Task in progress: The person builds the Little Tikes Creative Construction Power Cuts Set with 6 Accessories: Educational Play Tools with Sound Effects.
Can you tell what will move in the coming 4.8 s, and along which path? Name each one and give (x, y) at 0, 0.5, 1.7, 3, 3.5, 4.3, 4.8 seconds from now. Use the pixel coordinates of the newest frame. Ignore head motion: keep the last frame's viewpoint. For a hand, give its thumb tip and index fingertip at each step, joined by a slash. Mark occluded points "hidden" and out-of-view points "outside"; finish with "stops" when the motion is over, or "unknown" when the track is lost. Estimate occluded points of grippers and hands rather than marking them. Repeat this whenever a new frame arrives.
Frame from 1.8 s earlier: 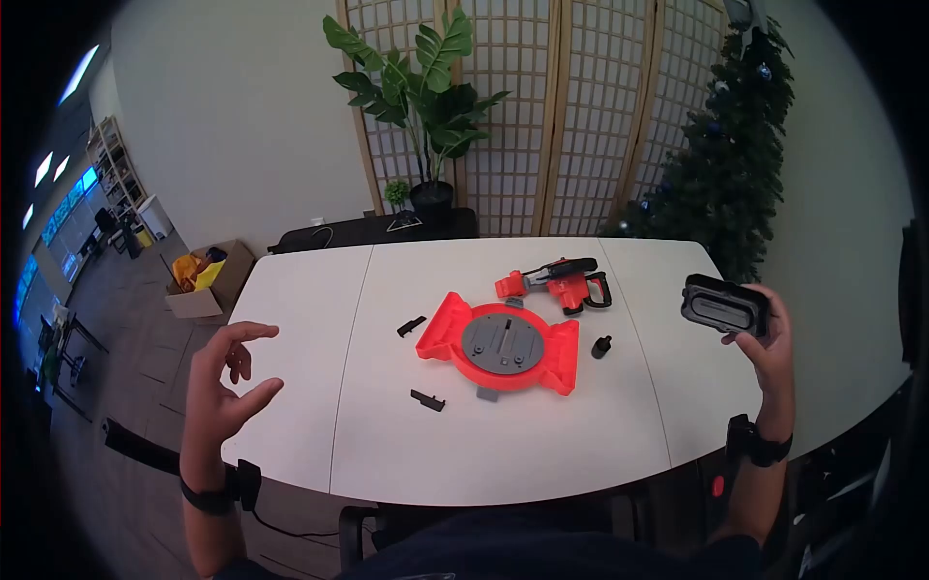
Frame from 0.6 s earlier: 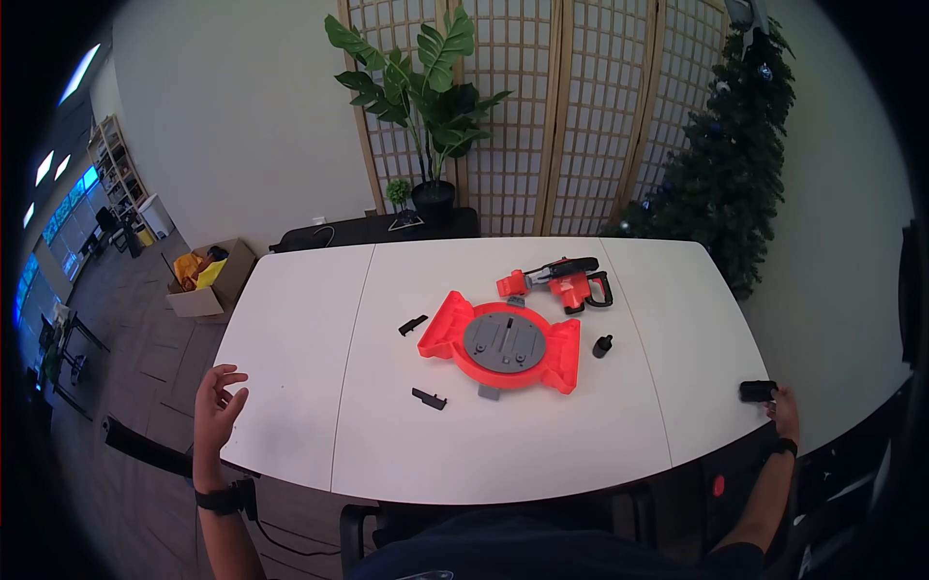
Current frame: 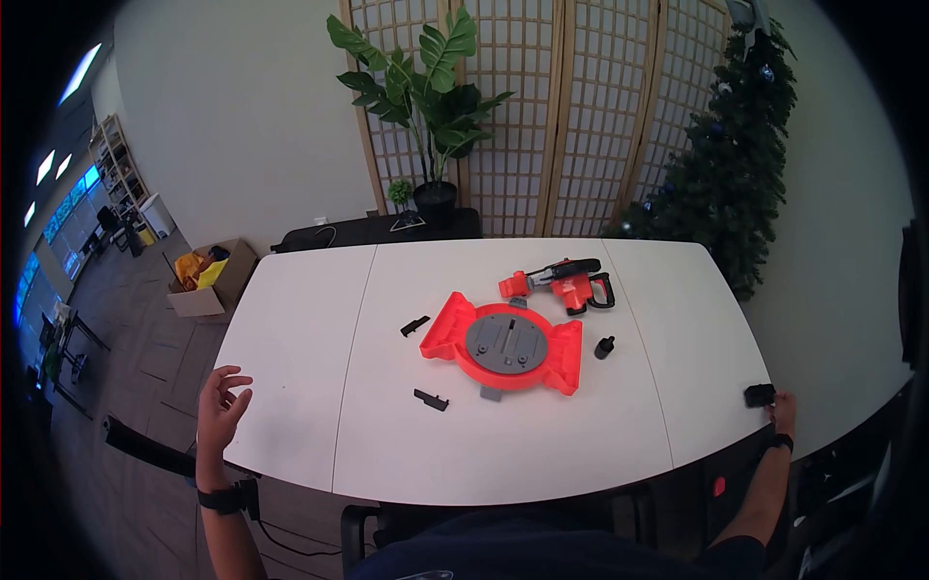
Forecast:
flat black plastic fence piece: (415, 326) (415, 326) (415, 326) (409, 322) (395, 317) stops
short black plastic peg: (604, 348) (604, 348) (604, 348) (609, 330) (622, 316) stops
left hand: (248, 390)/(237, 367) (248, 387)/(237, 365) (364, 344)/(358, 319) (407, 330)/(401, 320) (395, 323)/(385, 312) (416, 407)/(418, 393) (422, 403)/(416, 393)
right hand: (775, 389)/(773, 388) (777, 387)/(775, 390) (620, 331)/(628, 317) (614, 338)/(614, 319) (624, 322)/(629, 305) (586, 374)/(573, 345) (565, 392)/(562, 357)

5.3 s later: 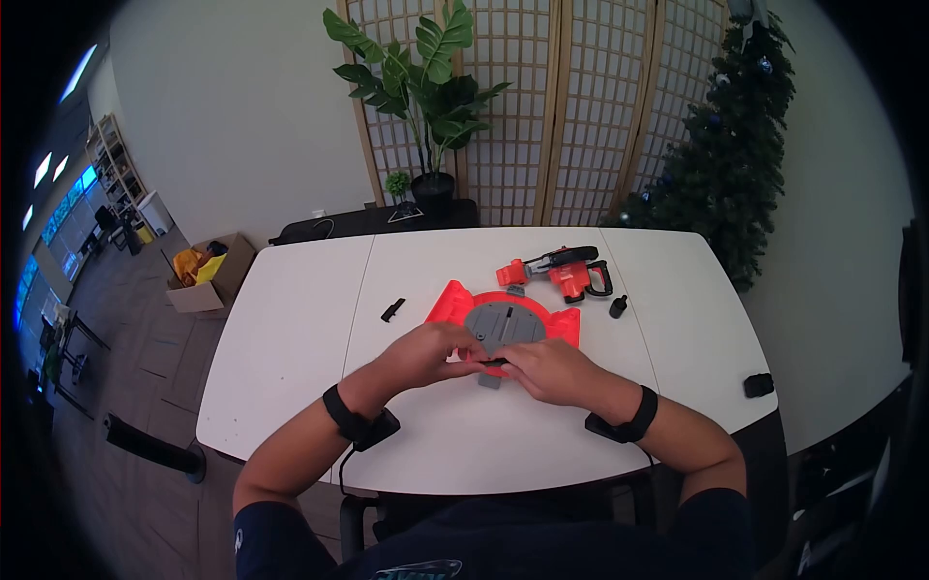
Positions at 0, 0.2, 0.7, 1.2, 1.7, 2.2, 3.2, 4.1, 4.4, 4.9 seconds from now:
red toy saw base with gray turntable: (504, 331) (504, 331) (502, 331) (500, 325) (488, 309) (494, 339) stops
flat black plastic fence piece: (493, 362) (525, 330) (569, 349) (594, 334) (612, 280) (601, 274) (560, 300) (531, 323) stops
left hand: (476, 372)/(477, 356) (458, 359)/(461, 329) (419, 347)/(426, 330) (419, 342)/(424, 322) (400, 275)/(401, 269) (426, 298)/(426, 285) (460, 378)/(454, 311) (456, 370)/(456, 311) stops
right hand: (505, 371)/(502, 355) (534, 338)/(539, 329) (575, 373)/(568, 344) (580, 347)/(575, 325) (578, 297)/(603, 294) (572, 278)/(586, 285) (535, 315)/(546, 300) (532, 363)/(533, 311) stops

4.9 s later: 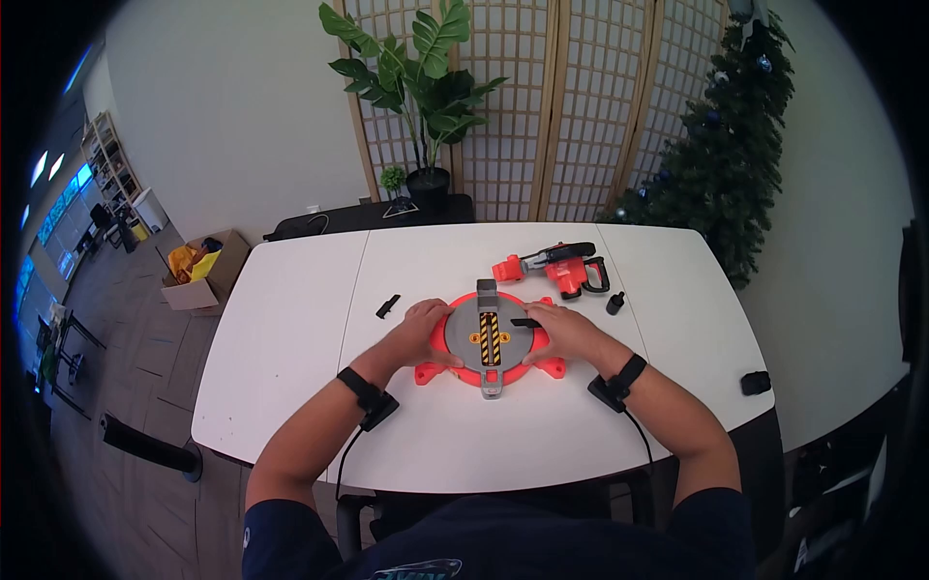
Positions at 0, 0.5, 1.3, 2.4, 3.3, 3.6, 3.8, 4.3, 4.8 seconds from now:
flat black plastic fence piece: (388, 306) (388, 306) (388, 306) (388, 306) (388, 306) (388, 306) (388, 304) (392, 303) (431, 302)
flat black plastic fence piece: (527, 323) (529, 324) (553, 291) (528, 318) stops
left hand: (456, 365)/(450, 307) (456, 367)/(451, 308) (456, 367)/(451, 307) (455, 367)/(450, 307) (447, 357)/(443, 301) (400, 303)/(387, 288) (386, 309)/(376, 295) (387, 310)/(379, 306) (421, 296)/(423, 299)
right hand: (528, 360)/(526, 307) (526, 360)/(526, 307) (548, 293)/(540, 292) (539, 314)/(534, 307) stops

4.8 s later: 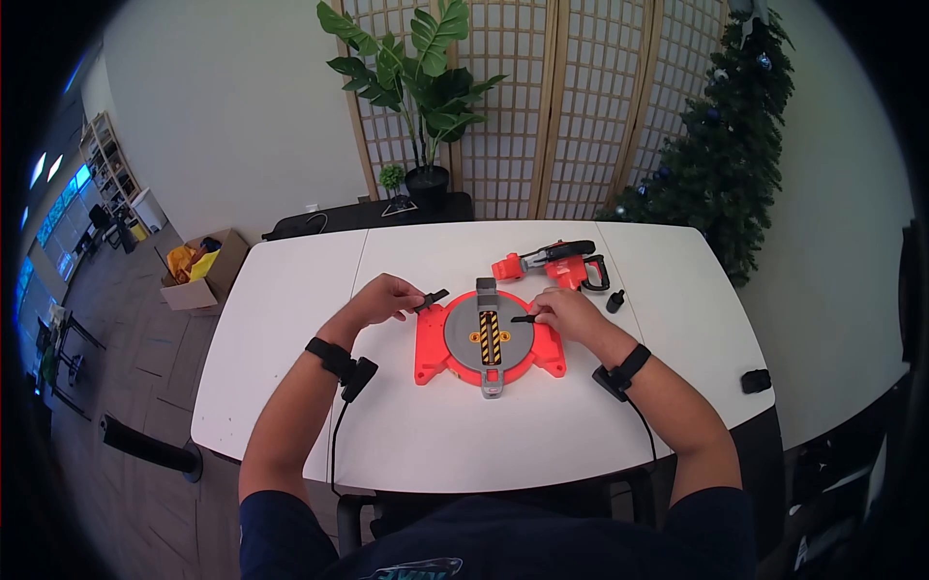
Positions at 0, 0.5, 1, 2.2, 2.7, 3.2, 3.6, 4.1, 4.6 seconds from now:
flat black plastic fence piece: (431, 300) (447, 317) (448, 320) stops
left hand: (421, 294)/(423, 298) (434, 312)/(432, 310) (436, 314)/(433, 311) (438, 322)/(432, 317) (435, 322)/(431, 316) (435, 324)/(432, 317) (436, 324)/(435, 317) (444, 355)/(434, 296) (437, 372)/(435, 303)

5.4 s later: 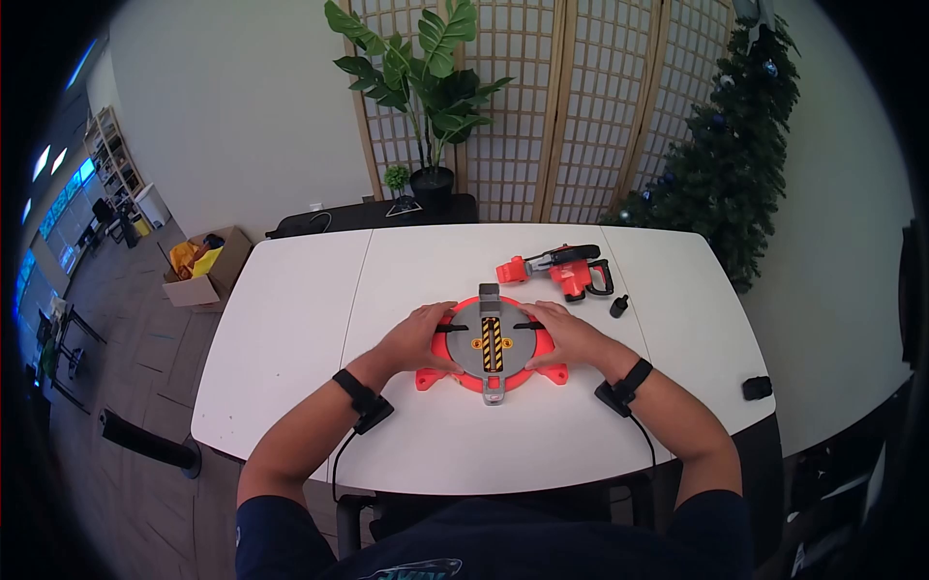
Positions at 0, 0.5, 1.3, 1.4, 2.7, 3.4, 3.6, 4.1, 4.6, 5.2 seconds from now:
red and black toy saw head: (560, 270) (560, 270) (560, 270) (560, 270) (560, 270) (560, 267) (559, 257) (554, 247) (543, 260) (519, 305)
left hand: (456, 371)/(455, 302) (456, 370)/(455, 311) (457, 370)/(455, 311) (457, 372)/(455, 312) (440, 379)/(437, 307) (441, 376)/(440, 306) (442, 375)/(440, 308) (444, 369)/(439, 304) (449, 358)/(433, 295) (473, 320)/(465, 302)
right hand: (531, 365)/(521, 304) (531, 366)/(521, 306) (530, 366)/(520, 309) (531, 367)/(519, 311) (603, 251)/(610, 242) (595, 268)/(601, 273) (593, 248)/(592, 259) (601, 219)/(595, 235) (611, 227)/(608, 243) (556, 311)/(586, 295)

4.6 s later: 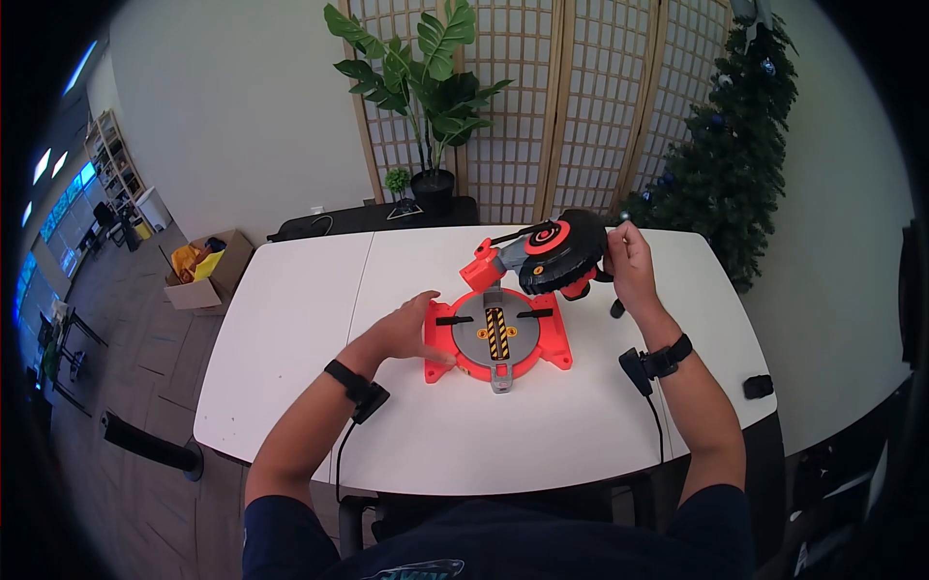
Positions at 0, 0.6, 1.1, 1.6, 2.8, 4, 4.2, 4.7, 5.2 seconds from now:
red and black toy saw head: (544, 257) (521, 302) (520, 292) (513, 301) (509, 282) (505, 256) stops
left hand: (451, 357)/(435, 295) (475, 318)/(467, 301) (465, 305)/(448, 287) (460, 304)/(445, 295) (481, 293)/(473, 272) (490, 278)/(485, 250) (490, 277)/(485, 248) (498, 288)/(503, 250) (494, 295)/(489, 256)
right hand: (611, 225)/(608, 241) (558, 308)/(587, 291) (571, 281)/(589, 286) (553, 320)/(571, 301) (542, 288)/(561, 271) (531, 234)/(538, 224) (531, 235)/(536, 223) (525, 238)/(538, 230) (526, 238)/(537, 233)

